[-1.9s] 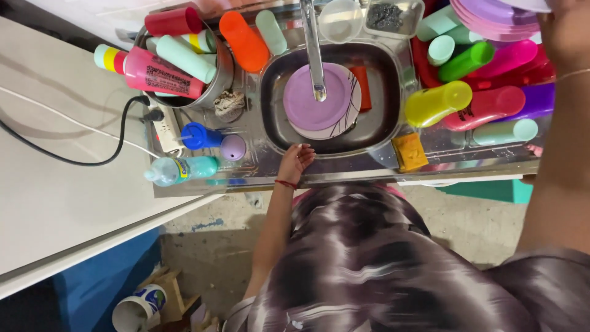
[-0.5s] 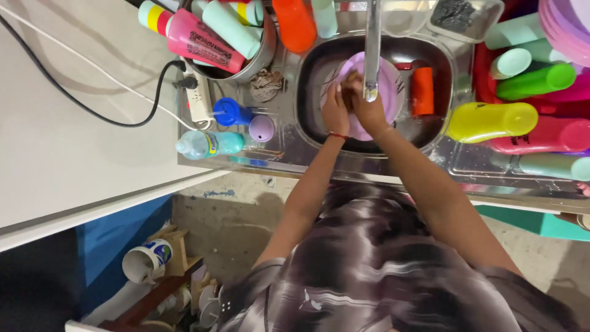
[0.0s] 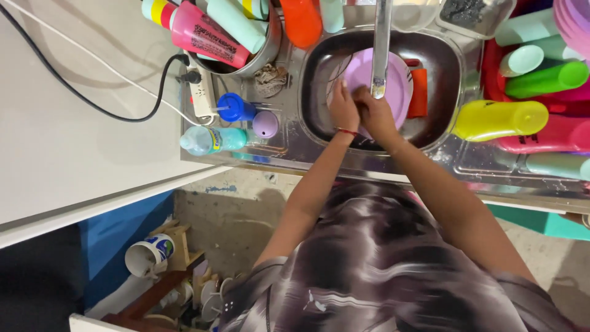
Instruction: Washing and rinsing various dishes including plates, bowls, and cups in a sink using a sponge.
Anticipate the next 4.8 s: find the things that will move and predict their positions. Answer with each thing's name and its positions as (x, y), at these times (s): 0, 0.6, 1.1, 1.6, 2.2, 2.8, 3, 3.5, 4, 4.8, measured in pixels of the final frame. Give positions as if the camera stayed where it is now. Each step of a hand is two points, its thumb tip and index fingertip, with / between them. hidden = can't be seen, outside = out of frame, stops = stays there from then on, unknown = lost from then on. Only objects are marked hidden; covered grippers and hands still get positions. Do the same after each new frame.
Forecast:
purple plastic plate: (376, 92) (368, 93) (372, 84) (391, 100) (360, 88) (391, 89) (367, 91) (468, 72) outside outside
yellow sponge: (360, 100) (370, 117) (449, 159) (460, 172) (460, 172) (460, 172) (460, 172) (460, 172) (460, 172) (452, 170)
white plate with dark lines: (355, 88) (355, 88) (355, 88) (355, 88) (355, 88) (355, 88) (355, 88) (355, 88) (373, 102) (360, 103)
left hand: (343, 81)/(342, 77) (329, 89)/(329, 86) (351, 100)/(337, 90) (367, 114)/(359, 111) (353, 112)/(337, 94) (360, 94)/(362, 90) (330, 95)/(336, 90) (343, 121)/(343, 114) (338, 110)/(326, 103) (333, 95)/(326, 82)
right hand: (362, 104)/(355, 96) (366, 124)/(364, 115) (445, 161)/(448, 151) (423, 124)/(431, 116) (381, 112)/(386, 102) (358, 96)/(368, 75) (361, 128)/(372, 97) (512, 64)/(489, 69) outside (436, 181)/(457, 164)

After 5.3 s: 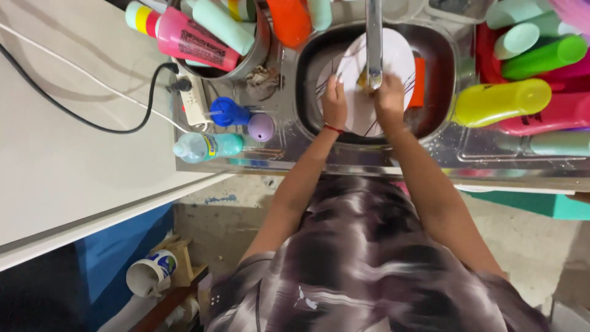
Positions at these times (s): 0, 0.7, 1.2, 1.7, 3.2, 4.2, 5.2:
yellow sponge: (368, 81) (395, 57) (391, 55) (354, 97) (352, 91) (360, 89) (354, 91)
white plate with dark lines: (375, 81) (390, 78) (396, 65) (381, 63) (373, 55) (358, 50) (356, 45)
left hand: (339, 80)/(338, 73) (342, 85)/(345, 87) (336, 84)/(341, 85) (325, 74)/(323, 71) (328, 79)/(326, 77) (314, 85)/(315, 86) (310, 87)/(312, 90)
right hand: (374, 87)/(378, 84) (399, 64)/(399, 58) (391, 63)/(391, 56) (356, 105)/(354, 96) (356, 99)/(356, 93) (367, 96)/(369, 92) (360, 97)/(359, 89)

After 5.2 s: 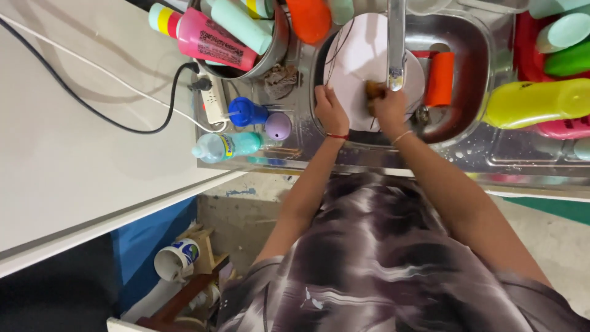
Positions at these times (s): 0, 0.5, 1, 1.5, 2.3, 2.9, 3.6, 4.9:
yellow sponge: (373, 92) (345, 139) (341, 124) (340, 141) (342, 134) (347, 126) (320, 124) (441, 122)
white plate with dark lines: (363, 72) (344, 124) (350, 125) (350, 122) (348, 122) (349, 119) (346, 120) (394, 71)
left hand: (328, 87)/(330, 91) (324, 143)/(304, 143) (332, 147)/(320, 147) (335, 147)/(324, 150) (334, 147)/(325, 150) (337, 147)/(327, 148) (333, 148)/(325, 150) (352, 100)/(349, 94)
right hand: (380, 97)/(380, 88) (354, 138)/(346, 132) (349, 118)/(350, 120) (349, 138)/(347, 139) (351, 131)/(352, 129) (355, 122)/(356, 121) (331, 117)/(329, 120) (443, 118)/(448, 110)

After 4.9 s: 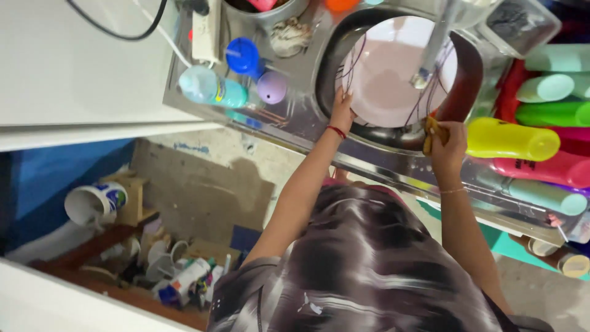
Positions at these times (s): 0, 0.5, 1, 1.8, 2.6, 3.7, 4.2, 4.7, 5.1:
yellow sponge: (433, 134) (450, 160) (482, 167) stops
white plate with dark lines: (399, 72) (378, 64) (388, 73) (386, 69) (379, 66) (378, 65) (379, 65) (377, 66) (392, 65)
left hand: (352, 86)/(349, 80) (350, 88)/(338, 71) (357, 115)/(350, 92) (355, 112)/(348, 88) (351, 113)/(340, 84) (351, 112)/(339, 82) (353, 113)/(345, 89) (350, 114)/(342, 85) (355, 101)/(348, 77)
right hand: (432, 131)/(440, 125) (440, 165)/(449, 158) (397, 88)/(437, 70) (402, 81)/(425, 70) (412, 63)/(430, 57) (407, 68)/(427, 58) (415, 62)/(428, 57) (412, 65)/(429, 58) (426, 74)/(430, 62)

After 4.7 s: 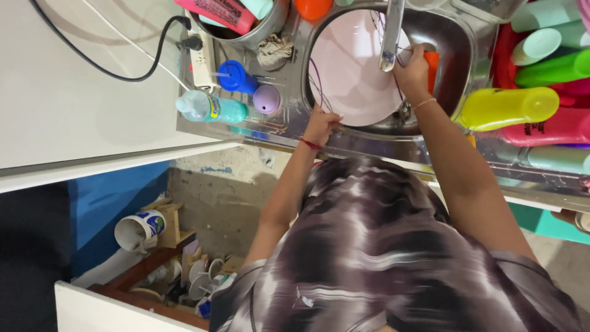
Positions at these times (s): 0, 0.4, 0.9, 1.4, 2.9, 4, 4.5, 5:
white plate with dark lines: (360, 67) (373, 64) (404, 55) (408, 55) (397, 58) (393, 67) (407, 73) (366, 68)
left hand: (343, 116)/(332, 91) (345, 104)/(336, 83) (403, 76)/(363, 77) (387, 76)/(359, 64) (416, 98)/(421, 73) (370, 97)/(372, 82) (371, 79)/(376, 67) (324, 79)/(324, 73)
right hand: (392, 60)/(408, 50) (405, 66)/(408, 53) (422, 74)/(442, 61) (420, 81)/(439, 71) (416, 75)/(422, 66) (412, 67)/(430, 48) (376, 61)/(399, 33) (388, 60)/(397, 38)

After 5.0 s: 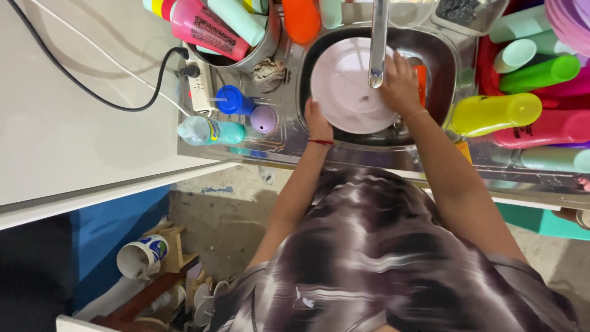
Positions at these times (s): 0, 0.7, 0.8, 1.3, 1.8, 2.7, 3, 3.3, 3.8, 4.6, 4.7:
yellow sponge: (462, 151) (462, 151) (462, 151) (462, 151) (462, 151) (460, 158) (460, 160) (458, 159) (456, 156) (450, 154) (441, 149)
white plate with dark lines: (357, 85) (431, 84) (454, 70) (527, 56) outside stops
white plate with dark lines: (358, 93) (358, 93) (358, 93) (358, 93) (364, 94) (371, 97) (372, 98) (372, 98) (372, 98) (383, 98) (380, 98)
left hand: (317, 97)/(316, 92) (346, 123)/(353, 125) (340, 123)/(346, 126) (331, 126)/(336, 125) (330, 100)/(320, 90) (334, 87)/(334, 89) (333, 81)/(333, 81) (332, 80)/(332, 80) (332, 77)/(329, 77) (363, 77)/(365, 68) (362, 77)/(365, 67)
right hand: (377, 76)/(384, 56) (459, 90)/(454, 92) (501, 71)/(494, 81) unknown

